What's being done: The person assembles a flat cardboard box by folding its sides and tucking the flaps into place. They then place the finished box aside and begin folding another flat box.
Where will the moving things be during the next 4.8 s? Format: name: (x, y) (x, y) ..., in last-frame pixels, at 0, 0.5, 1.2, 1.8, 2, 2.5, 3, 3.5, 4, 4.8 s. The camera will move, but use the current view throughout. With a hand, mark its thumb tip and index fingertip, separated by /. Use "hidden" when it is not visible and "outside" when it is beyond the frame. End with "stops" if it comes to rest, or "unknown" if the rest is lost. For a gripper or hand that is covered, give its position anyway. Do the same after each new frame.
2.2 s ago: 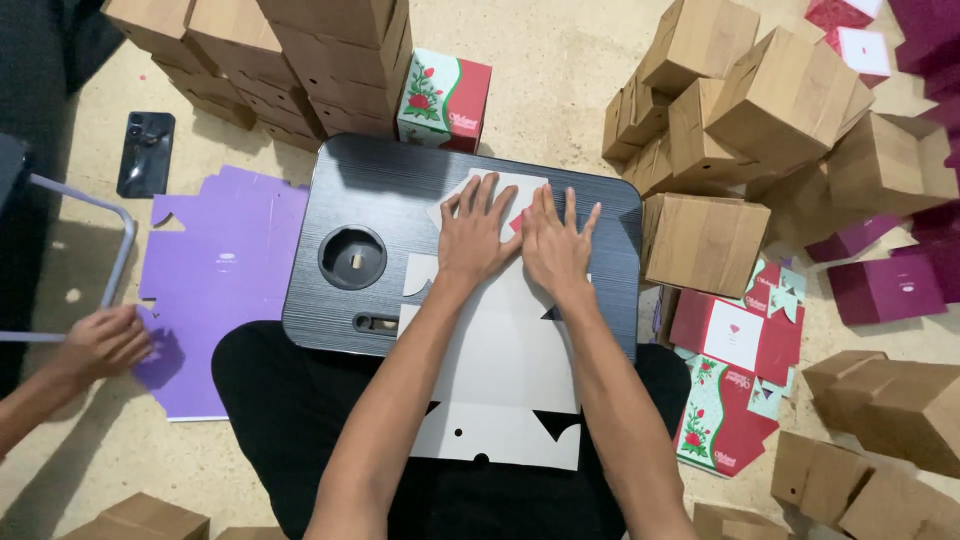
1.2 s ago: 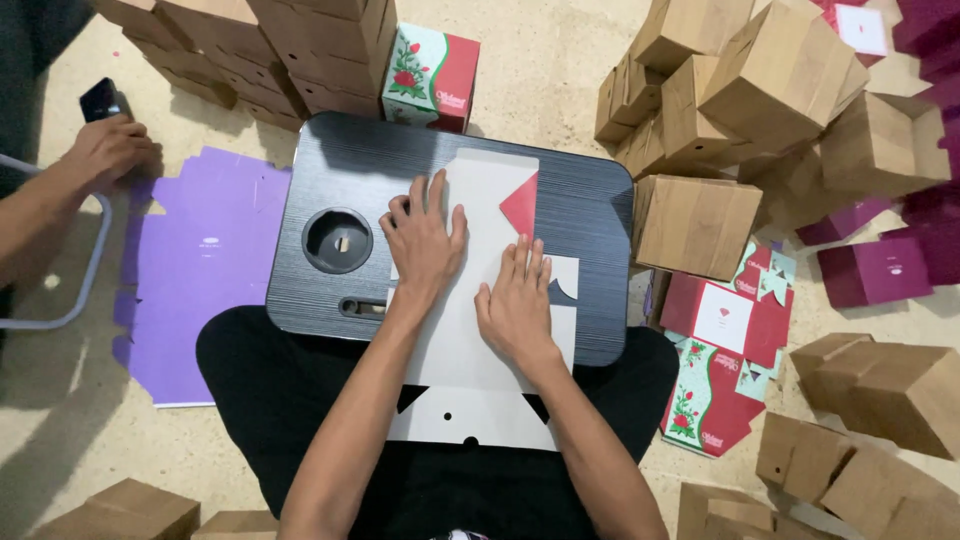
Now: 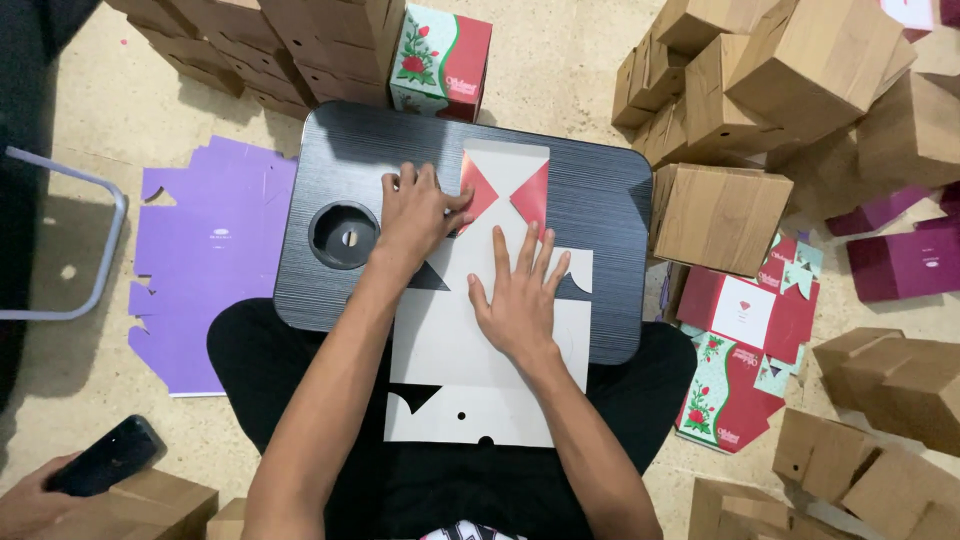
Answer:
flat cardboard box blank, white inside with red and green rose print: (494, 294) (494, 295) (505, 284) (508, 304) (509, 304) (508, 310) (512, 310) (511, 304) (513, 302) (520, 276)
left hand: (470, 222)/(469, 204) (476, 244)/(438, 178) (463, 201)/(455, 201) (442, 251)/(466, 264) (450, 257)/(479, 250) (506, 287)/(517, 245) (493, 283)/(492, 242) (562, 328)/(573, 261) (537, 329)/(584, 255) (565, 274)/(574, 231)
right hand: (470, 278)/(496, 230) (507, 262)/(541, 217) (546, 224)/(558, 225) (574, 255)/(557, 245) (611, 268)/(573, 256) (489, 285)/(518, 244) (557, 276)/(568, 239) (578, 282)/(574, 247) (608, 277)/(595, 253) (596, 276)/(614, 252)

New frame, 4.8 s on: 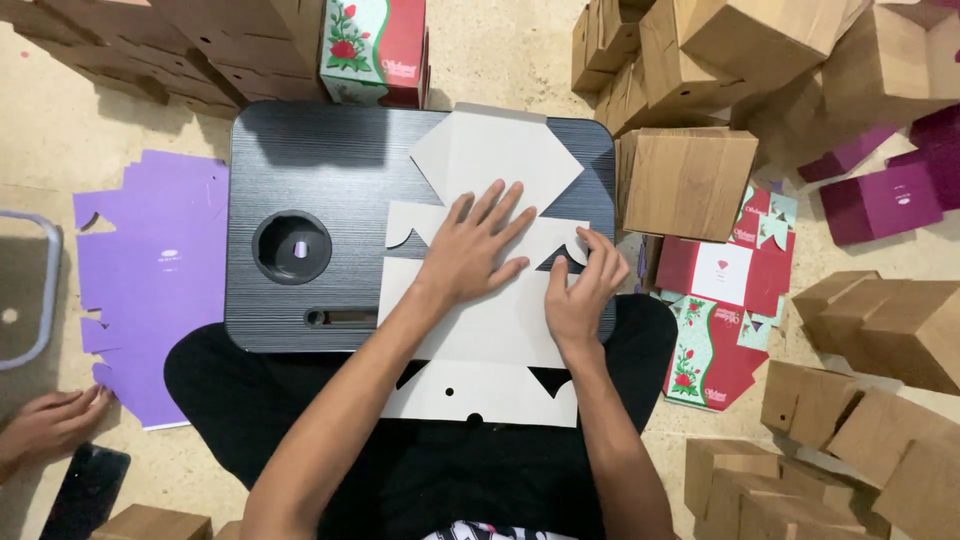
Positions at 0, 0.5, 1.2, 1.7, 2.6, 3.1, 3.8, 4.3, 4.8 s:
left hand: (530, 260)/(535, 213) (535, 266)/(536, 213) (510, 240)/(514, 221) (500, 231)/(490, 198) (504, 231)/(492, 202) (474, 217)/(478, 191) (422, 238)/(396, 202) (406, 236)/(399, 200) (447, 225)/(447, 215)
right hand: (564, 258)/(580, 231) (572, 255)/(605, 222) (576, 252)/(538, 224) (508, 281)/(520, 249) (514, 283)/(525, 252) (485, 307)/(477, 276) (493, 283)/(493, 241) (492, 282)/(493, 240) (491, 281)/(489, 249)

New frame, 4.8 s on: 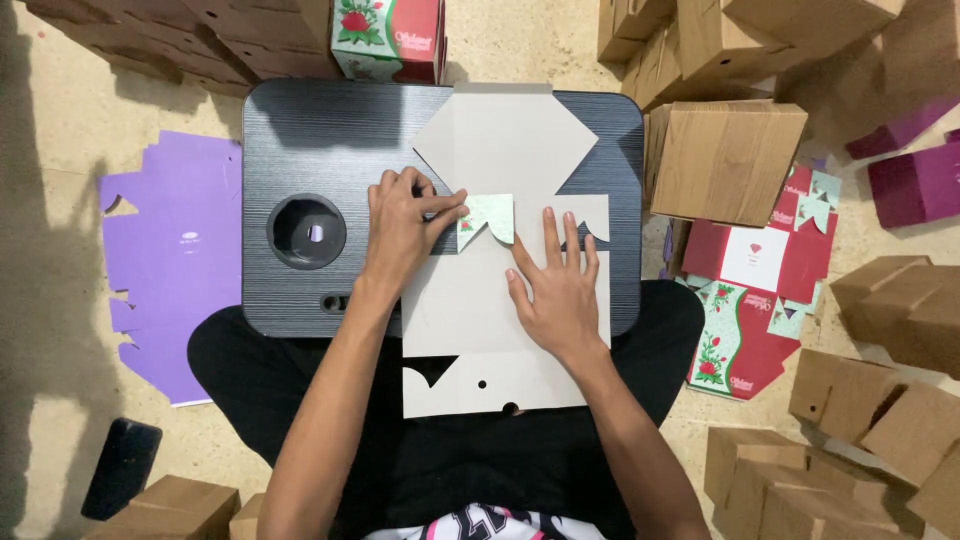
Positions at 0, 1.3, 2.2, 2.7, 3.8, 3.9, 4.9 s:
flat cardboard box blank, white inside with red and green rose print: (507, 252) (504, 225) (509, 215) stops
left hand: (463, 212)/(463, 201) (511, 250)/(490, 195) (575, 264)/(507, 190) (571, 261)/(509, 188) (533, 235)/(521, 185) (518, 227)/(518, 186) (442, 314)/(410, 285)
right hand: (509, 270)/(507, 236) (510, 241)/(516, 194) (589, 282)/(630, 248) (582, 291)/(594, 254) (513, 281)/(538, 236) (519, 276)/(538, 228) (516, 277)/(530, 226)

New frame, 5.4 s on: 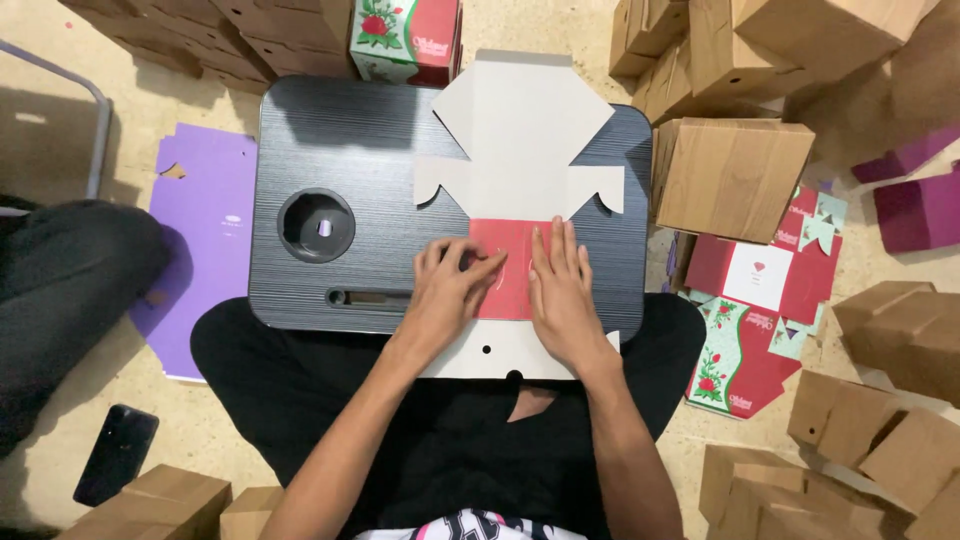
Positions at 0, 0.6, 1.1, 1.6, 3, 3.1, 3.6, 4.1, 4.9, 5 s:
left hand: (492, 279)/(506, 263) (502, 264)/(501, 234) (518, 313)/(499, 264) (513, 322)/(519, 286) (504, 312)/(492, 293) (498, 294)/(493, 271) (498, 314)/(503, 287) (507, 342)/(506, 296) (487, 310)/(454, 256) (501, 323)/(490, 262)
right hand: (532, 273)/(534, 227) (524, 274)/(534, 230) (523, 273)/(534, 227) (514, 297)/(558, 217) (563, 321)/(562, 278) (568, 301)/(572, 259) (499, 339)/(521, 283) (496, 351)/(514, 290) (598, 323)/(614, 299) (595, 327)/(605, 315)

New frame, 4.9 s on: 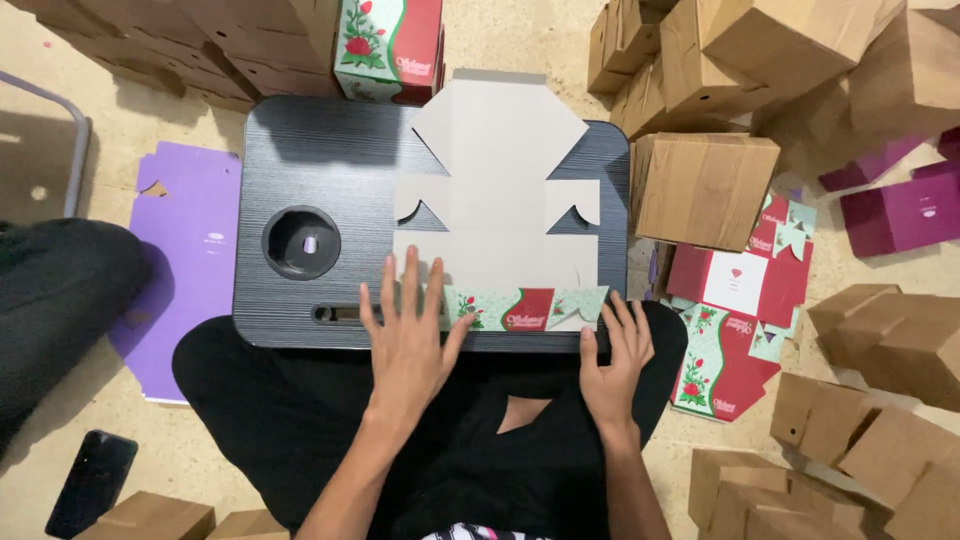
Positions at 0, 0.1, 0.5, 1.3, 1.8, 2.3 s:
flat cardboard box blank, white inside with red and green rose print: (497, 222) (493, 223) (487, 257) (507, 251) (498, 223) (495, 215)
left hand: (476, 318)/(442, 266) (490, 331)/(478, 271) (431, 369)/(457, 375) (381, 301)/(400, 291) (389, 295)/(394, 270) (387, 290)/(386, 273)
right hand: (585, 328)/(600, 304) (582, 332)/(591, 320) (560, 355)/(539, 351) (583, 328)/(557, 315) (569, 314)/(551, 290) (534, 294)/(503, 277)

